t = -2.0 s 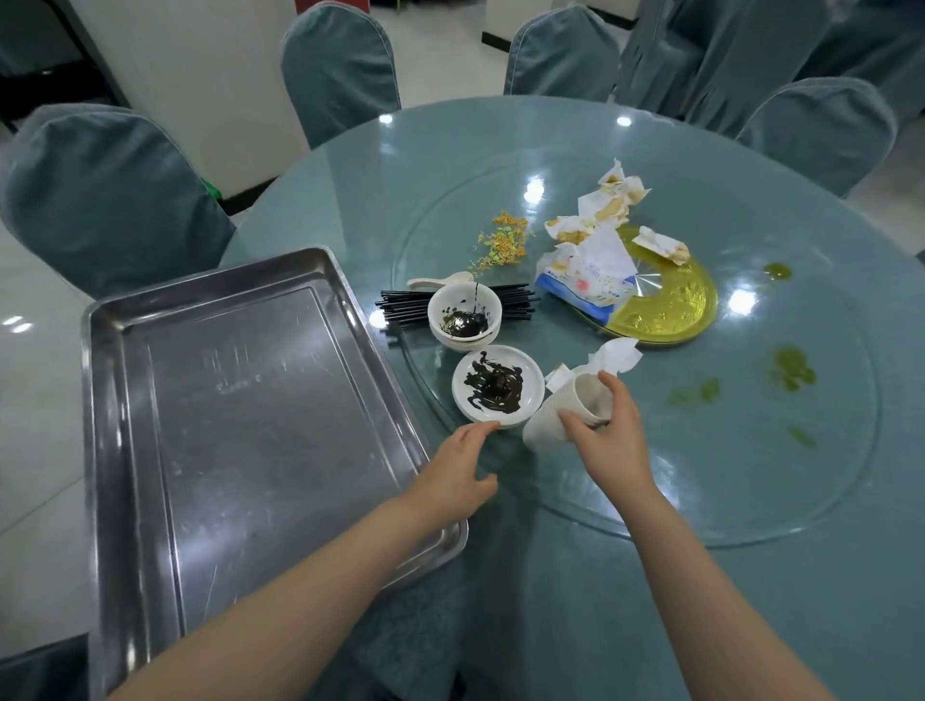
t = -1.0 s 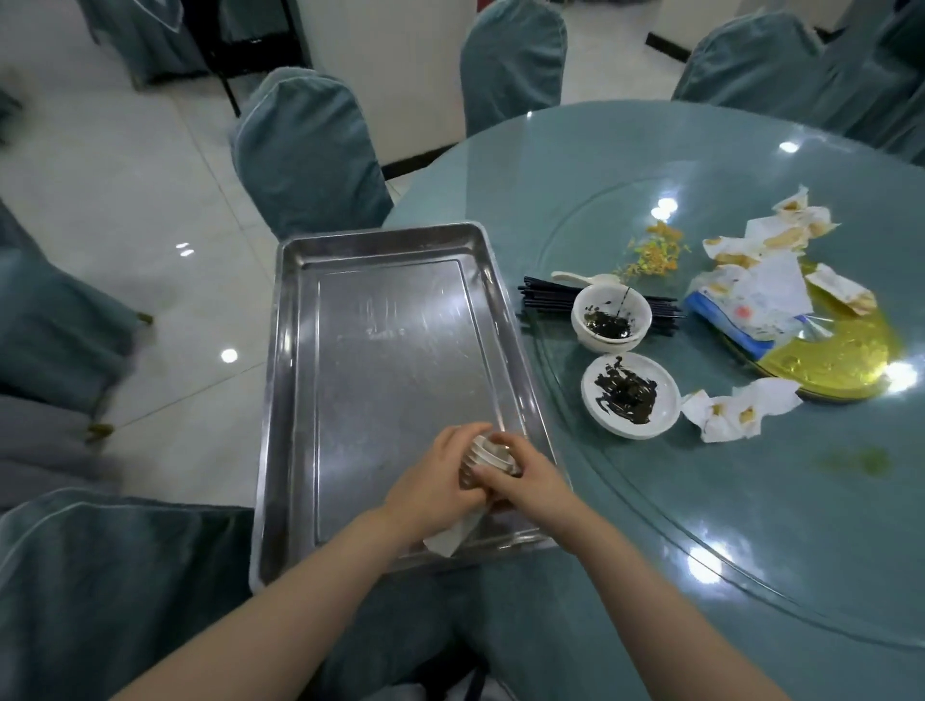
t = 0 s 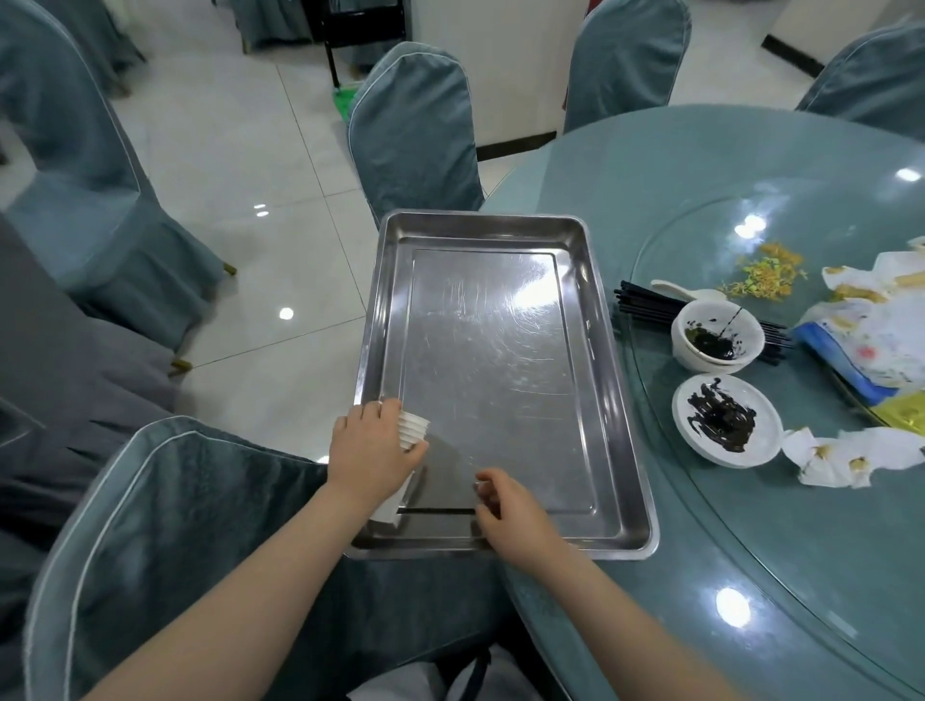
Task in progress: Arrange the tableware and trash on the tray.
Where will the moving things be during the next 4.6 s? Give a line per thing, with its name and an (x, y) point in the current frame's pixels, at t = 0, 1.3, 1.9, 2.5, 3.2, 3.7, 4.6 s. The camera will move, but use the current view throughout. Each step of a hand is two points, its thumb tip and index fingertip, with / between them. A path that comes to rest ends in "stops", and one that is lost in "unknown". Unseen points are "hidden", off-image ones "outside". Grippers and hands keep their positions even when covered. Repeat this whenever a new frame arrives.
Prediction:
stack of white paper cups: (397, 465) (386, 485) (403, 470) stops
white plate with dark sauce: (727, 419) (727, 419) (727, 419) (731, 420) (683, 440) (596, 470) (581, 489)
left hand: (422, 439)/(397, 410) (457, 434)/(455, 406) (624, 431)/(629, 397) (706, 431)/(699, 401) (646, 427)/(645, 405) (551, 461)/(557, 437) (562, 468)/(546, 429)
right hand: (478, 503)/(476, 471) (591, 473)/(585, 441) (741, 488)/(760, 462) (756, 452)/(753, 454) (715, 480)/(720, 466) (666, 491)/(663, 489) (693, 535)/(705, 490)

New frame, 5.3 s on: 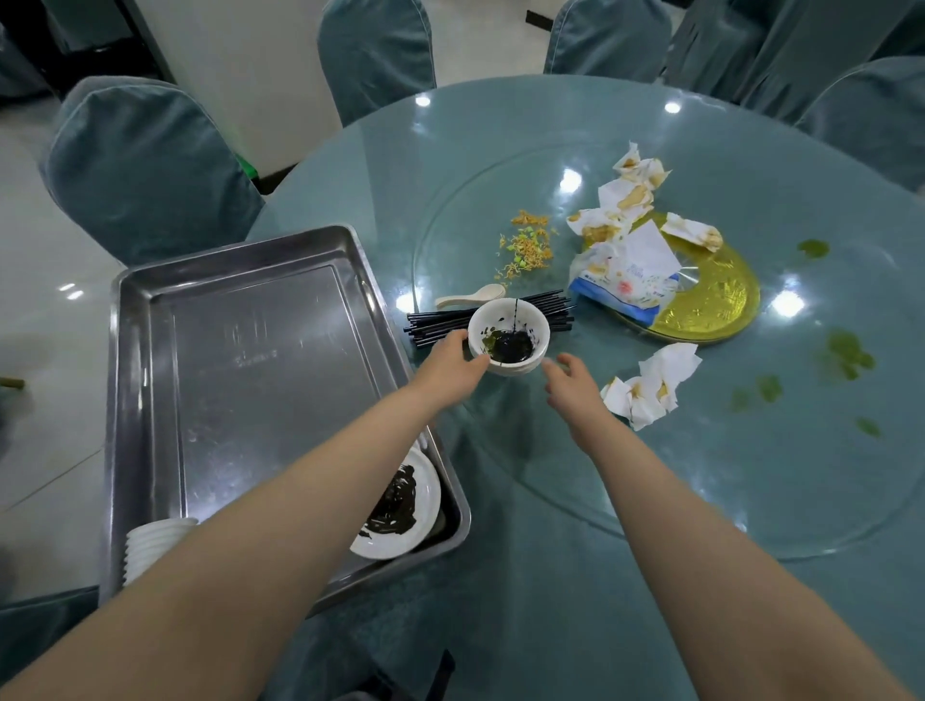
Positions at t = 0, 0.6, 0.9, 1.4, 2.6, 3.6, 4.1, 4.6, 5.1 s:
white bowl with dark sauce: (509, 335) (520, 364) (496, 389) (389, 448) (287, 547) (280, 529) stops
bundle of black chopsticks: (486, 319) (486, 319) (486, 319) (486, 319) (486, 319) (548, 392) (559, 386) (567, 393) (576, 411)
left hand: (489, 352)/(480, 336) (494, 367)/(479, 349) (458, 374)/(464, 385) (338, 451)/(349, 449) (247, 542)/(255, 521) (519, 449)/(495, 408) (535, 434)/(512, 393) (524, 436)/(518, 409) (527, 431)/(520, 418)
right hand: (542, 357)/(555, 355) (557, 376)/(548, 366) (539, 401)/(528, 385) (436, 435)/(426, 439) (344, 511)/(345, 525) (572, 468)/(573, 438) (581, 479)/(584, 439) (589, 475)/(590, 439) (603, 475)/(600, 441)

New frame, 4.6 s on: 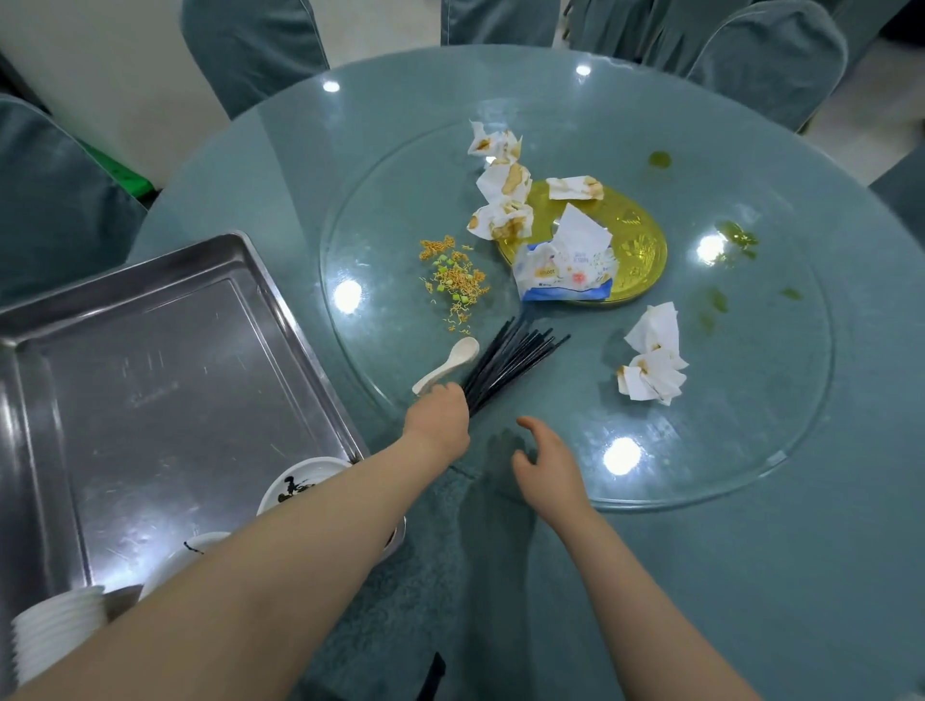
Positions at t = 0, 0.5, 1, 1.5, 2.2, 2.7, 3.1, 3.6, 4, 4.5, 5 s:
bundle of black chopsticks: (494, 373) (507, 392) (486, 404) (437, 441) (307, 495) (170, 551) outside (48, 592) (58, 567) (103, 567) (114, 556)
left hand: (455, 425)/(447, 398) (457, 420)/(449, 407) (443, 444)/(436, 432) (391, 494)/(385, 483) (311, 546)/(309, 537) (209, 595)/(217, 580) (117, 598)/(99, 620) (135, 587)/(123, 584) (132, 559)/(115, 558) (159, 573)/(164, 574) (138, 561)/(161, 577)
right hand: (521, 453)/(519, 416) (534, 450)/(527, 417) (554, 408)/(552, 398) (550, 333)/(518, 338) (407, 362)/(380, 384) (341, 409)/(331, 411) (332, 470)/(337, 442) (349, 490)/(333, 459) (352, 492)/(330, 461) stops

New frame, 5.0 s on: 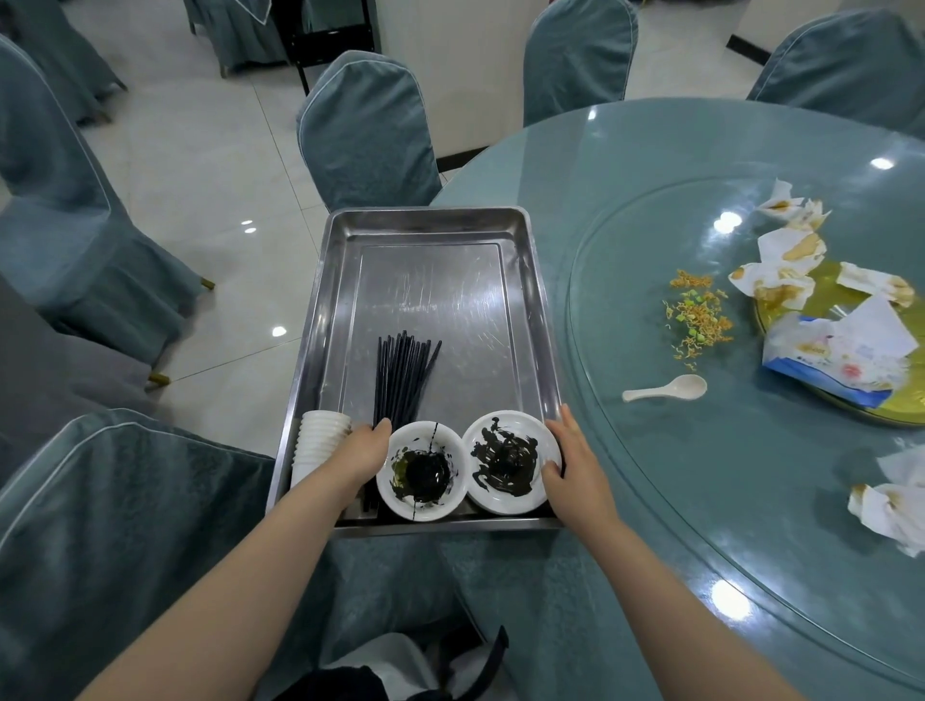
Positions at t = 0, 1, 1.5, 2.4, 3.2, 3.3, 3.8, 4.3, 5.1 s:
bundle of black chopsticks: (395, 405) (391, 414) (375, 423) (373, 431) (373, 433) (372, 434) (383, 406) stops
white soup spoon: (669, 389) (669, 389) (669, 389) (674, 386) (669, 389) (664, 389) (571, 369) (524, 380) (444, 415)
left hand: (385, 419)/(382, 440) (444, 368)/(409, 322) (406, 375)/(400, 345) (407, 375)/(392, 338) (409, 378)/(388, 343) (410, 374)/(387, 342) (488, 355)/(482, 344) (514, 383)/(516, 383) (440, 408)/(449, 410)
right hand: (551, 464)/(540, 422) (549, 472)/(542, 425) (548, 470)/(545, 421) (628, 417)/(626, 380) (638, 414)/(627, 411) (631, 412)/(621, 411) (548, 415)/(535, 411) (509, 440)/(493, 435) (587, 446)/(572, 420)

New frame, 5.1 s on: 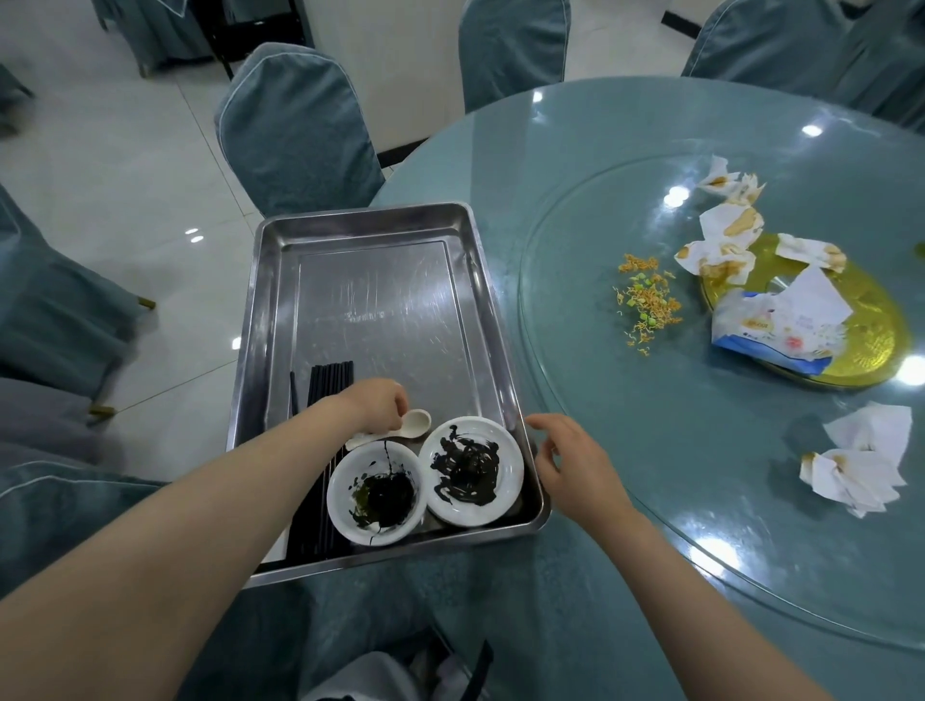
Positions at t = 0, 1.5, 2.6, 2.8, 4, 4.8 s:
large crumpled white napkin: (858, 460) (858, 460) (808, 440) (802, 456) (798, 360) (809, 386)
crumpled stained tissue: (731, 182) (731, 182) (731, 182) (731, 182) (731, 182) (618, 338)
left hand: (393, 421)/(404, 421) (619, 468)/(640, 444) (596, 442)/(614, 398) (610, 463)/(630, 415) (657, 364)/(667, 337) (648, 319)/(694, 291)
right hand: (545, 446)/(528, 420) (764, 611)/(789, 570) (805, 469)/(793, 451) (805, 476)/(795, 472) (805, 374)/(797, 367) (821, 387)/(822, 382)

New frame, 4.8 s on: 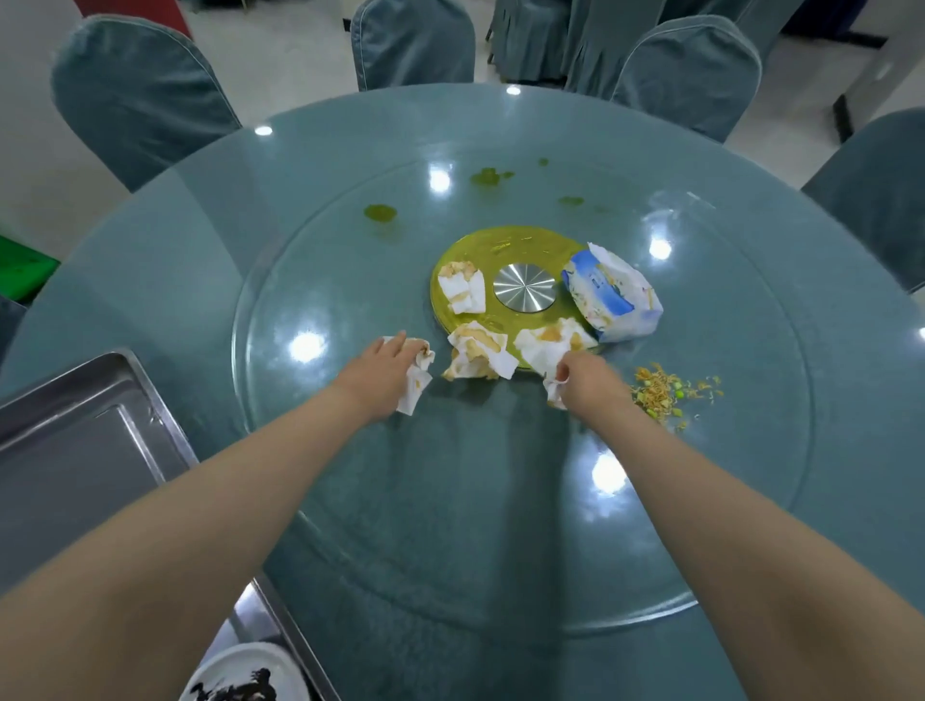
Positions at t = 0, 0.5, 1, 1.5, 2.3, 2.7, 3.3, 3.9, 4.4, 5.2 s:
large crumpled white napkin: (556, 383) (518, 349) (552, 376) (598, 320) (591, 346) (528, 369) (327, 464) (119, 623) (135, 635) (144, 626)
crumpled stained tissue: (413, 374) (470, 405) (503, 351) (526, 361) (500, 386) (438, 411) (228, 538) (29, 687) outside (30, 695)
crumpled stained tissue: (480, 353) (513, 375) (554, 389) (594, 328) (588, 356) (526, 383) (336, 478) (134, 632) (123, 585) (126, 585)
crumpled stained tissue: (552, 343) (552, 343) (552, 343) (612, 265) (601, 306) (518, 349) (232, 484) (41, 631) (48, 573) (100, 535)
folded stained tissue: (462, 286) (462, 286) (515, 304) (538, 316) (500, 366) (418, 416) (158, 572) outside outside outside
left hand: (390, 390)/(420, 338) (462, 394)/(465, 385) (486, 338)/(491, 332) (507, 348)/(513, 351) (486, 373)/(490, 371) (429, 395)/(424, 387) (233, 510)/(230, 475) (26, 665)/(12, 624) (53, 686)/(30, 637) outside/(124, 693)
right hand: (564, 382)/(564, 374) (531, 361)/(534, 329) (569, 390)/(561, 372) (606, 332)/(611, 314) (614, 360)/(603, 341) (553, 382)/(539, 363) (367, 476)/(345, 456) (172, 617)/(138, 598) (177, 632)/(149, 591) (265, 643)/(258, 638)

